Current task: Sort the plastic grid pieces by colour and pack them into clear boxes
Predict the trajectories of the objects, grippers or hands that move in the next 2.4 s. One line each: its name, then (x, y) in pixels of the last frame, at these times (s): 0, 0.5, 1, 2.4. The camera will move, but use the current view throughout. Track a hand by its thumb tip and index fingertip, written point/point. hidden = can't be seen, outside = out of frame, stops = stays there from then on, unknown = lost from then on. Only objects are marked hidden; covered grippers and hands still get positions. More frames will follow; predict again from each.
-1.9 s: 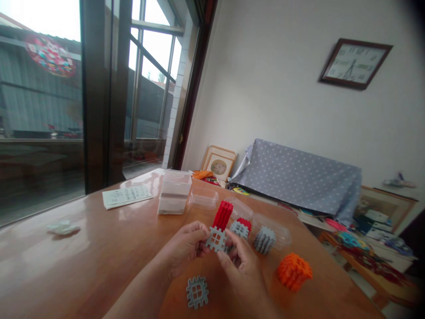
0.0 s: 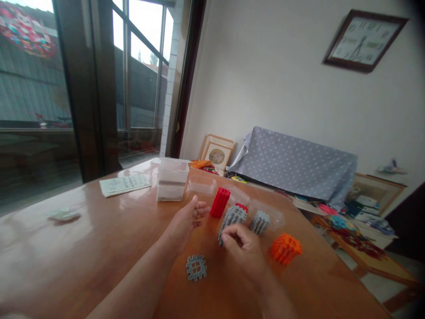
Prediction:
grey plastic grid piece: (196, 268) (196, 263) (212, 246) (240, 209)
left hand: (196, 197)/(207, 206) (199, 203)/(202, 210) (219, 228)/(218, 230) (209, 206)/(220, 207)
right hand: (226, 237)/(223, 240) (197, 274)/(193, 273) (220, 231)/(216, 244) (250, 215)/(253, 207)

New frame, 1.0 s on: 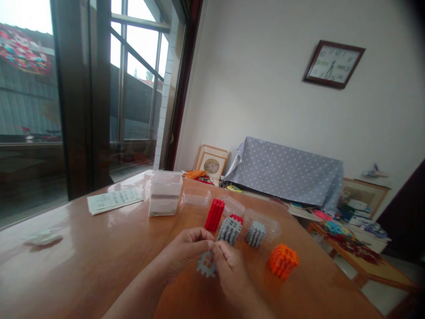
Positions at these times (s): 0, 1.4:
grey plastic grid piece: (207, 263) (235, 221)
left hand: (214, 243)/(213, 245) (203, 220)/(215, 220)
right hand: (215, 246)/(211, 261) (245, 227)/(248, 218)

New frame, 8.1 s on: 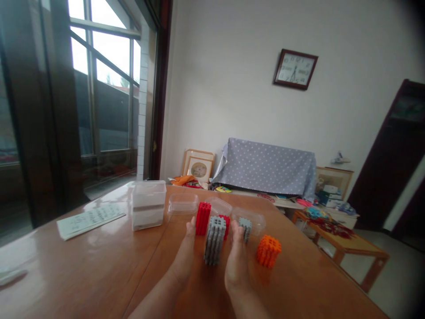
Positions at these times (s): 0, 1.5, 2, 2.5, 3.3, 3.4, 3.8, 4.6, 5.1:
clear plastic box with hinged lid: (149, 195) (146, 196) (145, 199) (147, 202) (166, 279) (166, 278) (163, 282) (165, 279) (167, 273)
left hand: (182, 229)/(204, 225) (141, 199)/(143, 191) (142, 201)/(147, 197) (142, 208)/(146, 205) (153, 294)/(163, 289) (153, 292)/(163, 283) (158, 246)/(165, 234) (157, 235)/(160, 227) (159, 233)/(160, 229)
right hand: (240, 232)/(234, 221) (171, 291)/(174, 301) unknown

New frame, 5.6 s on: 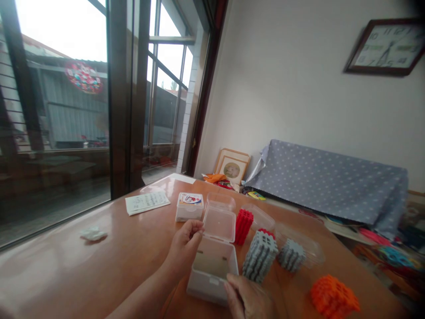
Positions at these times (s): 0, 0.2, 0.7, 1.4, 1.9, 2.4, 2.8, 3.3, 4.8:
grey plastic grid piece: (267, 240) (267, 240) (267, 240) (267, 240) (267, 240) (265, 239) (265, 239) (266, 240) (264, 250)
left hand: (204, 230)/(204, 231) (204, 231)/(204, 231) (203, 230)/(202, 229) (203, 213)/(202, 212) (204, 217)/(203, 220) (207, 222)/(201, 220) (209, 229)/(205, 222) (209, 235)/(209, 225) (210, 223)/(208, 219)

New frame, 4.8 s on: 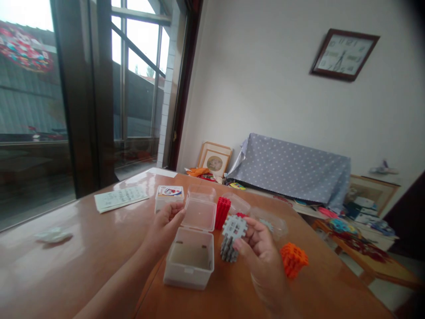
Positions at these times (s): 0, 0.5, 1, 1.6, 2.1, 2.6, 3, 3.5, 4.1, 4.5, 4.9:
grey plastic grid piece: hidden (239, 222) (239, 222) (239, 222) (239, 222) (239, 222) (239, 222) (239, 222) (240, 221) (241, 220) (225, 222)
grey plastic grid piece: (235, 228) (199, 238) (184, 249) (180, 256) (182, 260) (188, 261) (186, 259) stops
clear plastic box with hinged lid: (190, 260) (189, 264) (188, 266) (187, 268) (190, 267) (192, 268) (191, 267) (192, 264) stops
left hand: (187, 210)/(186, 208) (186, 217)/(186, 214) (183, 222)/(186, 219) (185, 222)/(186, 221) (191, 229)/(197, 235) (199, 243)/(192, 260) (201, 249)/(187, 262) (223, 224)/(222, 225) (239, 232)/(244, 218) (238, 227)/(243, 216) (223, 231)/(228, 221)
right hand: (239, 238)/(245, 222) (200, 243)/(203, 228) (187, 247)/(188, 235) (192, 240)/(192, 237) (212, 286)/(207, 272) (214, 285)/(206, 274) (217, 278)/(208, 279) (269, 244)/(259, 253) (271, 236)/(259, 235) stops

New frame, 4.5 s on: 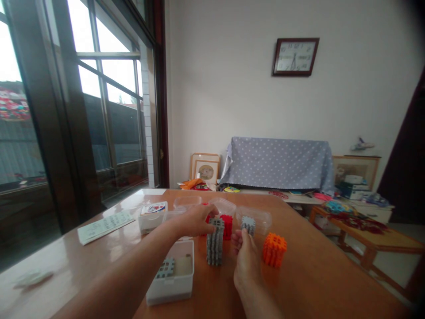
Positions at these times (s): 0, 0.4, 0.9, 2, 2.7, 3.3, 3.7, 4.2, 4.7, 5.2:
grey plastic grid piece: (216, 222) (196, 227) (181, 261) (183, 268) stops
grey plastic grid piece: hidden (216, 226) (216, 226) (216, 226) (216, 226) (216, 226) (215, 225) (215, 224) (214, 220) (180, 246)
left hand: (211, 229)/(217, 218) (190, 236)/(195, 225) (173, 273)/(179, 260) (177, 269)/(184, 277) (178, 260)/(183, 265) (189, 233)/(192, 235) (212, 234)/(217, 219) (217, 234)/(221, 220) (214, 230)/(219, 218) (183, 255)/(187, 243)
right hand: (245, 231)/(237, 232) (245, 231)/(238, 233) (243, 232)/(237, 234) (236, 233)/(232, 236) (235, 233)/(232, 236) (237, 233)/(231, 236) (240, 231)/(233, 235) (241, 230)/(233, 234) (241, 229)/(233, 234) (238, 232)/(232, 235)

